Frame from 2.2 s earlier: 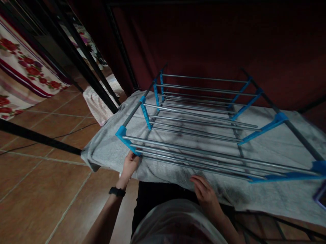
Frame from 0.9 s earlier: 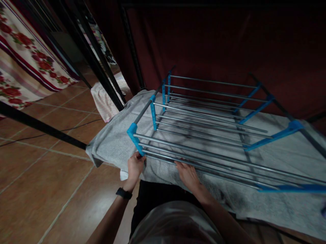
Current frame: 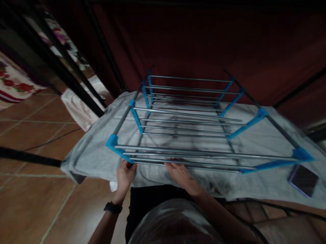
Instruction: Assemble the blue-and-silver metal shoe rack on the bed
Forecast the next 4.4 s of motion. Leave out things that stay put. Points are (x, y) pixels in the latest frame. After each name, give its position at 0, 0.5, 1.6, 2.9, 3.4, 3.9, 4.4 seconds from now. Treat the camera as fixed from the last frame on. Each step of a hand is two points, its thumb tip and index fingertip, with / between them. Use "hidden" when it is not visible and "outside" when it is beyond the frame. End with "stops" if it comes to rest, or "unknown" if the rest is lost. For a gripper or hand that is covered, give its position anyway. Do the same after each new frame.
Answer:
blue-and-silver metal shoe rack: (187, 127) (184, 122) (184, 119) (182, 120) (181, 121) (181, 120) (186, 120)
left hand: (136, 163)/(134, 162) (158, 173)/(162, 166) (179, 164)/(182, 162) (175, 162)/(179, 161) (174, 162)/(179, 160) (177, 172)/(184, 169) (212, 161)/(216, 154)
right hand: (169, 169)/(163, 163) (190, 172)/(186, 166) (244, 174)/(241, 166) (240, 174)/(238, 165) (239, 174)/(236, 165) (239, 172)/(239, 164) (255, 166)/(262, 158)

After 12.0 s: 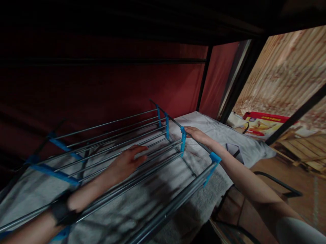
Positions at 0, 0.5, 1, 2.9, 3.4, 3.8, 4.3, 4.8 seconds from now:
left hand: (145, 156)/(148, 151) (171, 146)/(173, 145) (175, 140)/(176, 140) unknown

